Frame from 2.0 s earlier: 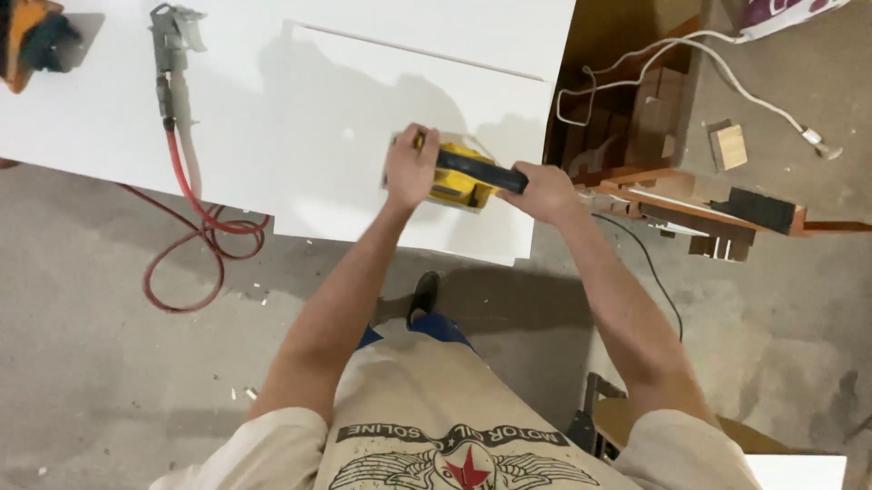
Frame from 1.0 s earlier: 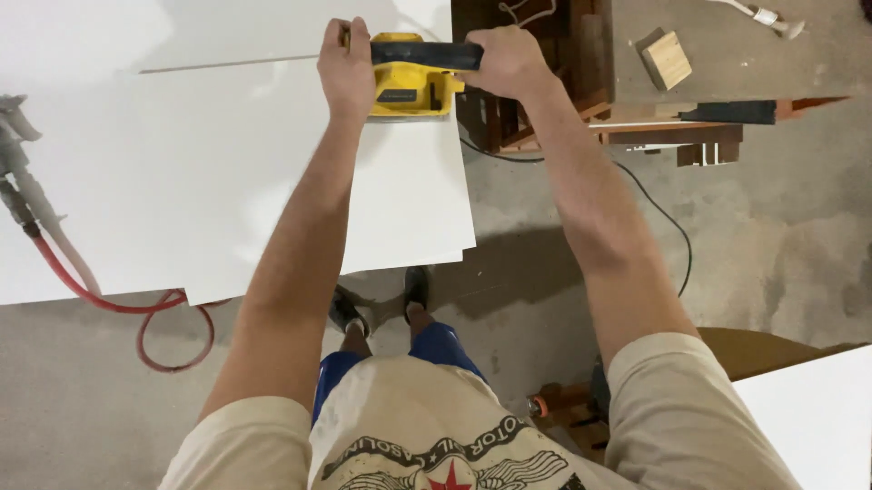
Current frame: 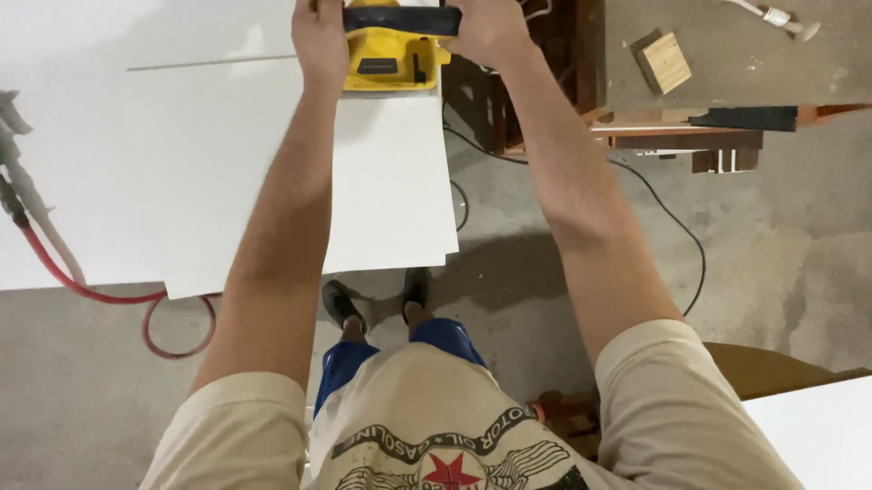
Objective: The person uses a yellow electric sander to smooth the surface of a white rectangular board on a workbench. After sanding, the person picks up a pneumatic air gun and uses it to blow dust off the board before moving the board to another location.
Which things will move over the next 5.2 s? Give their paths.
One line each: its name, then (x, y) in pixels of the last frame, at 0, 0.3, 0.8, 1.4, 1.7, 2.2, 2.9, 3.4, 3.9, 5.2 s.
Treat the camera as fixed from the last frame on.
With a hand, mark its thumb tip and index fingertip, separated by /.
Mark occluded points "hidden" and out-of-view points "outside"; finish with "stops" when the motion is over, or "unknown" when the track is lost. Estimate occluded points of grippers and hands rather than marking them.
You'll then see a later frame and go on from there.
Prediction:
yellow electric sander: (390, 49) (416, 141) (404, 253) (211, 285) (240, 281) (429, 248) (387, 259) (387, 258) (477, 241) (227, 270)
left hand: outside/(337, 5) (365, 105)/(368, 123) (364, 240)/(368, 245) (134, 267)/(149, 272) (166, 264)/(181, 267) (410, 221)/(409, 221) (365, 232)/(364, 232) (362, 232)/(365, 231) (477, 221)/(477, 222) (171, 245)/(185, 244)
right hand: (442, 44)/(445, 14) (465, 137)/(472, 115) (462, 254)/(471, 243) (265, 289)/(273, 264) (292, 289)/(302, 262) (486, 268)/(505, 240) (453, 278)/(473, 256) (455, 273)/(478, 252) (555, 262)/(571, 244) (282, 281)/(302, 250)

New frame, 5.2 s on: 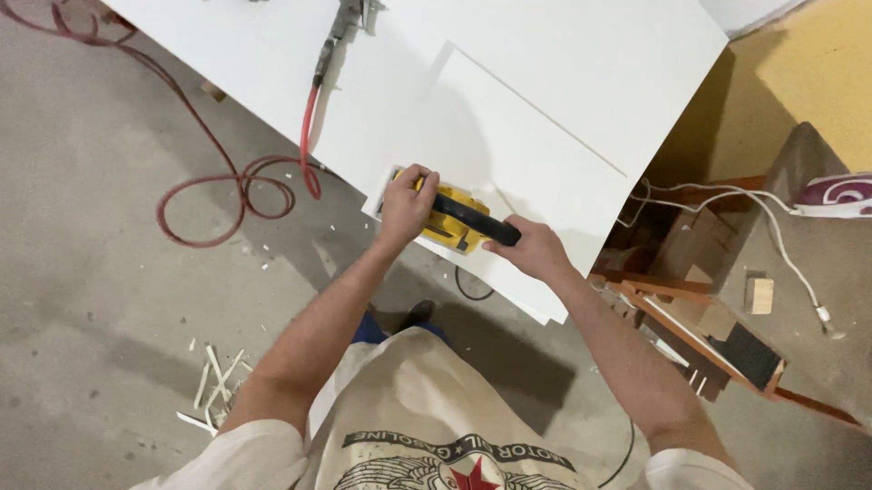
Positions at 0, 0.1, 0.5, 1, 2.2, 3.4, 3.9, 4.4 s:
yellow electric sander: (447, 215) (449, 189) (529, 77) (580, 182) (662, 310) (672, 154) (766, 100) (740, 79)
left hand: (437, 173)/(436, 178) (439, 148)/(436, 154) (512, 23)/(505, 39) (508, 142)/(500, 156) (575, 256)/(566, 260) (613, 93)/(603, 106) (382, 259)/(379, 279) (323, 321)/(305, 318)
right hand: (482, 250)/(500, 239) (482, 227)/(500, 215) (534, 114)/(552, 117) (539, 216)/(556, 225) (583, 317)/(594, 316) (636, 171)/(635, 158) (723, 119)/(720, 103) (714, 95)/(738, 72)

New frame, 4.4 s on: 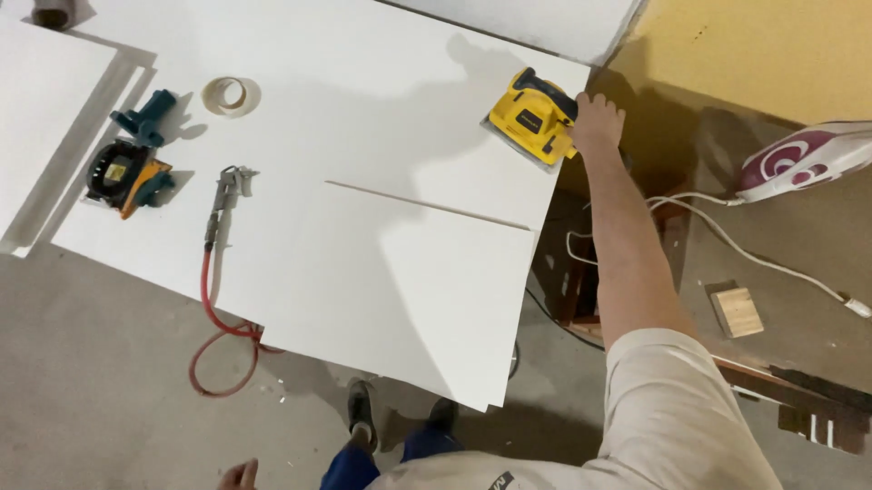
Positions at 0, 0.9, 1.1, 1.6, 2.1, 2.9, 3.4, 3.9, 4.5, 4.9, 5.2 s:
yellow electric sander: (533, 120) (497, 101) stops
metal air gun with red hose: (221, 199) (222, 185) (203, 174) (219, 170) (239, 133) (275, 253) (194, 290) (220, 332) (278, 235) (377, 209) (399, 339)
left hand: (265, 458)/(253, 458) (235, 189)/(234, 187) (217, 164)/(225, 176) (246, 166)/(237, 175) (262, 133)/(253, 146) (287, 263)/(290, 265) (209, 297)/(220, 295) (219, 289)/(229, 286) (295, 226)/(320, 186) (301, 223)/(320, 188) (289, 288)/(322, 246)
right hand: (568, 128)/(580, 101) (327, 382)/(327, 387) (271, 379)/(266, 385) (222, 370)/(220, 376) (234, 344)/(236, 344) (254, 350)/(259, 351) (160, 284)/(226, 292) (223, 330)/(250, 336) (282, 228)/(299, 245) (375, 202)/(383, 216) (400, 322)/(403, 342)

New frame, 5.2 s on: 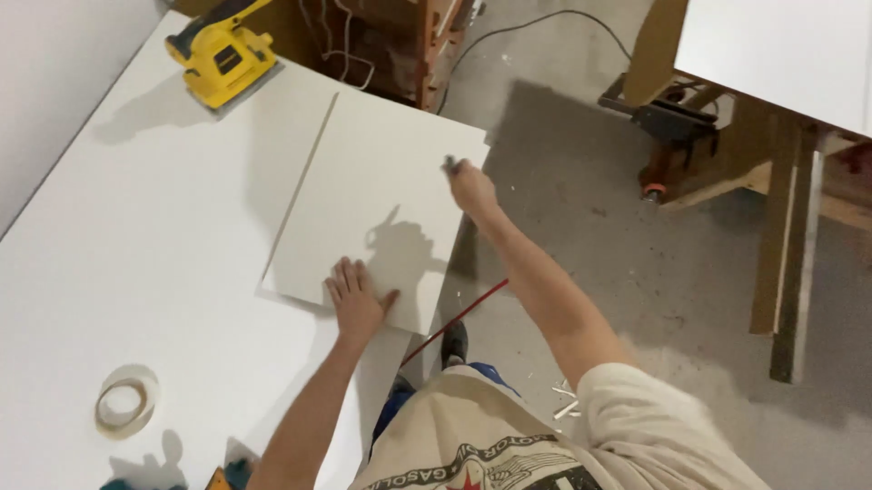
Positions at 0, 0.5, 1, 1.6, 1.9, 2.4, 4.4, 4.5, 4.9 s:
white rectangular board: (379, 207) (379, 207) (335, 152) (277, 145) (276, 157) (342, 165) (376, 226) stops
metal air gun with red hose: (455, 171) (486, 270) (470, 229) (368, 129) (353, 211) (449, 217) (311, 235) (307, 236) (458, 301)
left hand: (399, 291)/(359, 262) (417, 330)/(416, 293) (291, 299)/(285, 273) (227, 276)/(210, 256) (237, 276)/(218, 260) (335, 289)/(320, 271) (332, 212)/(331, 195) (328, 244)/(304, 223) (439, 321)/(412, 277)
right hand: (441, 168)/(456, 178) (481, 275)/(482, 265) (467, 235)/(467, 235) (331, 167)/(348, 164) (337, 224)/(356, 222) (438, 218)/(449, 227) (317, 211)/(334, 203) (312, 256)/(322, 237) (441, 310)/(453, 307)

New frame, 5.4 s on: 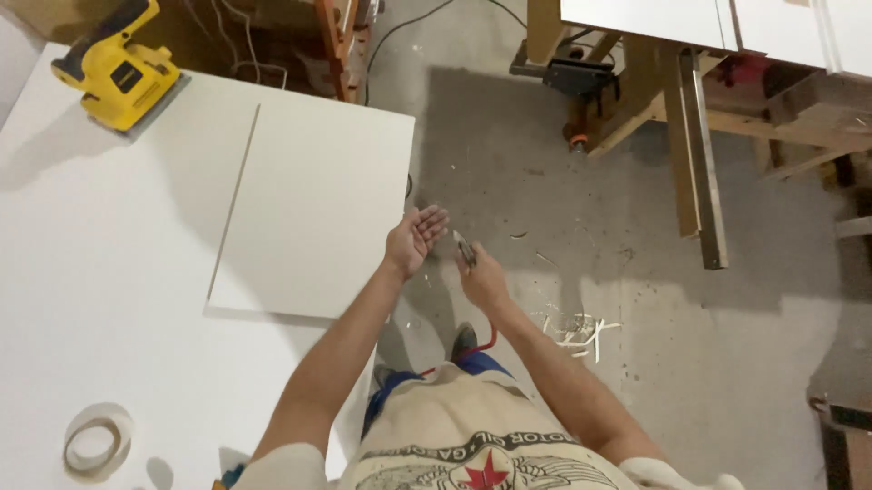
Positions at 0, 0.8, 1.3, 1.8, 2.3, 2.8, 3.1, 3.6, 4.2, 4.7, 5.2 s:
white rectangular board: (313, 210) (313, 210) (313, 210) (329, 209) (339, 205) (473, 187) (679, 217) outside outside outside outside
metal air gun with red hose: (466, 252) (320, 326) (159, 409) (201, 385) stops
left hand: (416, 207)/(438, 207) (355, 372)/(367, 370) (226, 406)/(230, 415) (249, 323)/(224, 333) (255, 240)/(238, 269) (395, 247)/(379, 267) (551, 244)/(530, 264) (752, 253)/(725, 265) (831, 144)/(822, 162) outside (866, 36)/(845, 48)
right hand: (451, 270)/(454, 270) (348, 334)/(342, 302) (412, 254)/(416, 257) (396, 246)/(400, 256) (405, 229)/(416, 252) (551, 240)/(547, 254) (721, 308)/(708, 315) outside outside outside outside

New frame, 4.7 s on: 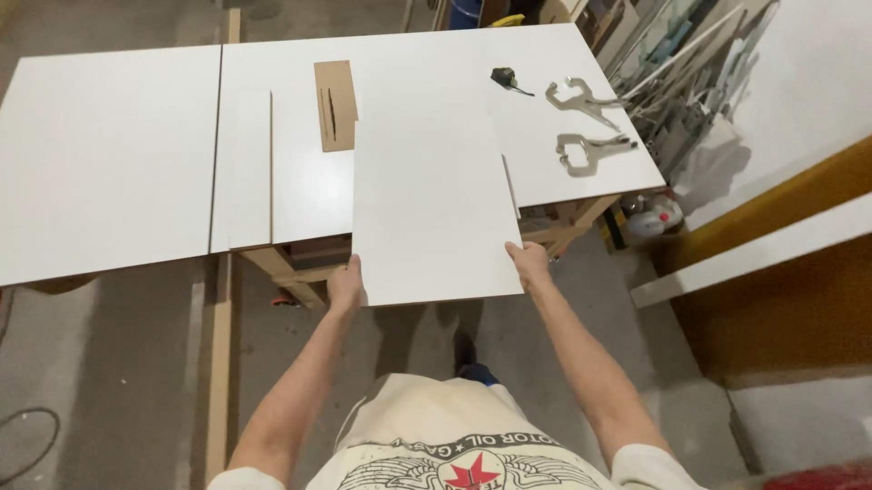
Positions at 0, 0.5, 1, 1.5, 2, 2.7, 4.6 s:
white rectangular board: (433, 204) (456, 123) (454, 105) (391, 260) hidden hidden hidden
left hand: (359, 256)/(359, 275) (387, 206)/(375, 223) (406, 222)/(380, 221) outside outside outside unknown
right hand: (500, 245)/(506, 249) (500, 183)/(514, 188) (495, 188)/(509, 174) outside outside outside outside

